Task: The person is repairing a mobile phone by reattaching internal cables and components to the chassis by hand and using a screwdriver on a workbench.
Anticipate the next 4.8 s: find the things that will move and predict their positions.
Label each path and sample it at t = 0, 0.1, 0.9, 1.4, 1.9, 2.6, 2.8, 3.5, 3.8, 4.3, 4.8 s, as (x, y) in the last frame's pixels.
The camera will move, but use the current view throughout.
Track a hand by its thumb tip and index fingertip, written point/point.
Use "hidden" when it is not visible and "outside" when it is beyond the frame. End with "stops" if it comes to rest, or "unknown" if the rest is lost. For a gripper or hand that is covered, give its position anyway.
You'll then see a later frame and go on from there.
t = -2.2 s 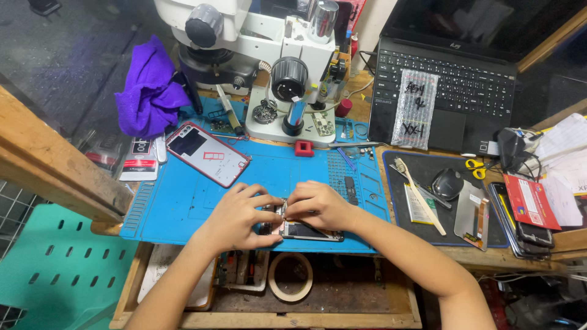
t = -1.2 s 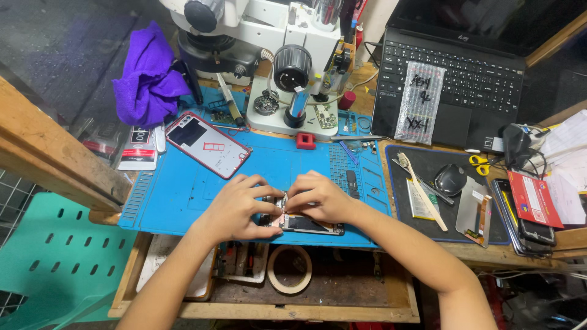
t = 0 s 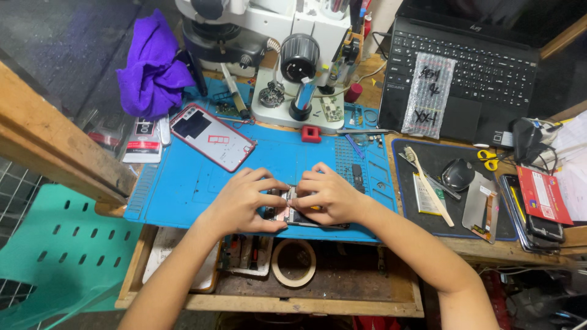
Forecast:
red phone back cover: (213, 138) (213, 138) (213, 138) (213, 138) (213, 138) (213, 138) (213, 138) (206, 132) (210, 140) (210, 159) (213, 160)
left hand: (284, 227)/(282, 207) (283, 226)/(283, 207) (282, 226)/(282, 209) (280, 226)/(282, 208) (283, 226)/(278, 210) (273, 229)/(289, 181) (248, 180)/(241, 141) (224, 166)/(215, 166) (233, 179)/(223, 180) (230, 196)/(224, 198) (236, 200)/(229, 194)
right hand: (301, 212)/(292, 207) (302, 213)/(293, 208) (293, 203)/(294, 198) (292, 207)/(294, 201) (293, 205)/(295, 200) (345, 173)/(342, 148) (353, 174)/(346, 143) (341, 151)/(341, 138) (335, 158)/(334, 146) (322, 168)/(321, 158) (350, 155)/(347, 142)

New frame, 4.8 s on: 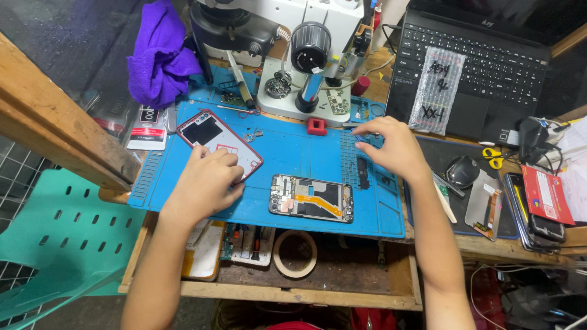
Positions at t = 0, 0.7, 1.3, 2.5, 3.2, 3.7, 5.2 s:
small black plastic phone speaker cover: (362, 173) (367, 177) (367, 171) (350, 201) stops
left hand: (241, 187)/(234, 181) (278, 195)/(276, 159) (293, 219)/(296, 167) (292, 219)/(297, 168) (292, 220)/(297, 169) (290, 219)/(298, 169) (323, 235)/(339, 198)
right hand: (358, 146)/(356, 133) (361, 171)/(364, 164) (364, 195)/(360, 157) (349, 219)/(350, 185) (346, 225)/(349, 186) (347, 223)/(348, 187) (347, 217)/(346, 185)

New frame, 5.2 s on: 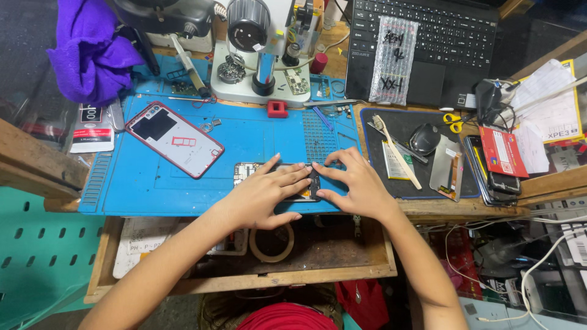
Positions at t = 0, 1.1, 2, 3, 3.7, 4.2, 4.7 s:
left hand: (296, 217)/(308, 179) (295, 216)/(304, 180) (297, 217)/(306, 180) (297, 217)/(305, 180) (298, 217)/(305, 185) (298, 217)/(309, 194) (295, 217)/(309, 194)

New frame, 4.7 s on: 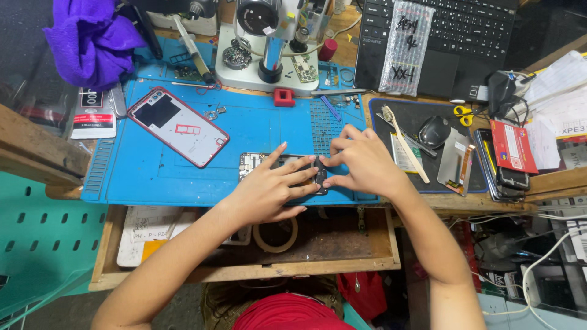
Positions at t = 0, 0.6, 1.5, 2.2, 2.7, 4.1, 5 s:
left hand: (303, 210)/(318, 187) (305, 207)/(314, 183) (311, 159)/(311, 159) (307, 159)/(307, 152) (310, 167)/(318, 159) (298, 165)/(312, 159) (308, 196)/(318, 183)
right hand: (328, 188)/(326, 164) (329, 189)/(323, 152) (322, 199)/(323, 157) (322, 201)/(326, 158) (320, 199)/(325, 159) (320, 202)/(323, 161) (319, 201)/(324, 167)

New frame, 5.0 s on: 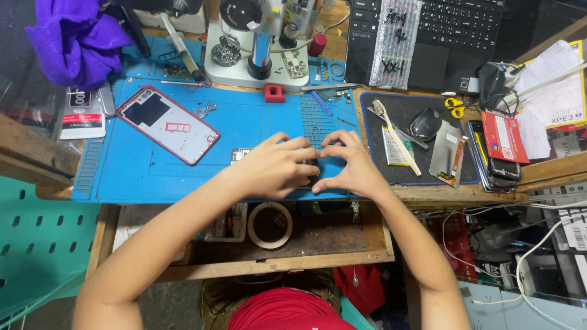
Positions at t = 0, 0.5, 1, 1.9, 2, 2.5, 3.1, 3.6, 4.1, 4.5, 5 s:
open phone chassis with orange flex cable: (275, 170) (278, 164) (282, 164) (287, 166) stops
small black plastic phone speaker cover: (314, 171) (317, 165) (320, 166) (324, 165) (323, 166) (324, 164) stops
left hand: (304, 187)/(314, 174) (302, 187)/(312, 169) (306, 182)/(311, 154) (302, 176)/(296, 167) (304, 176)/(296, 167) (301, 174)/(295, 170) (301, 173)/(294, 171) (303, 172)/(294, 171) (301, 173)/(294, 172) (304, 174)/(295, 171) (310, 183)/(318, 162)
right hand: (316, 192)/(320, 158) (321, 190)/(317, 152) (328, 183)/(328, 144) (322, 192)/(326, 149) (322, 192)/(326, 149) (321, 188)/(326, 149) (321, 185)/(324, 145) stops

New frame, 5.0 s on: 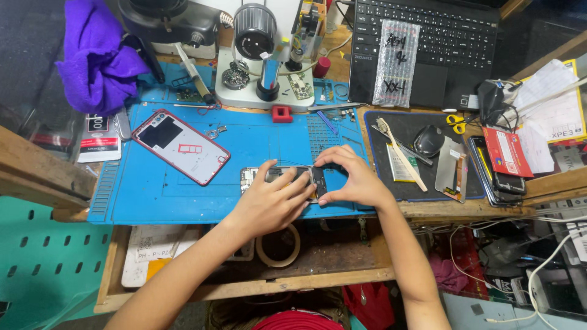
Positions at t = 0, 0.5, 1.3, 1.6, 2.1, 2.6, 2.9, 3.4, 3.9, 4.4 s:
left hand: (305, 204)/(313, 184) (305, 206)/(310, 186) (298, 177)/(299, 162) (302, 172)/(303, 166) (299, 167)/(298, 168) (304, 173)/(300, 164) (304, 171)/(301, 157) stops

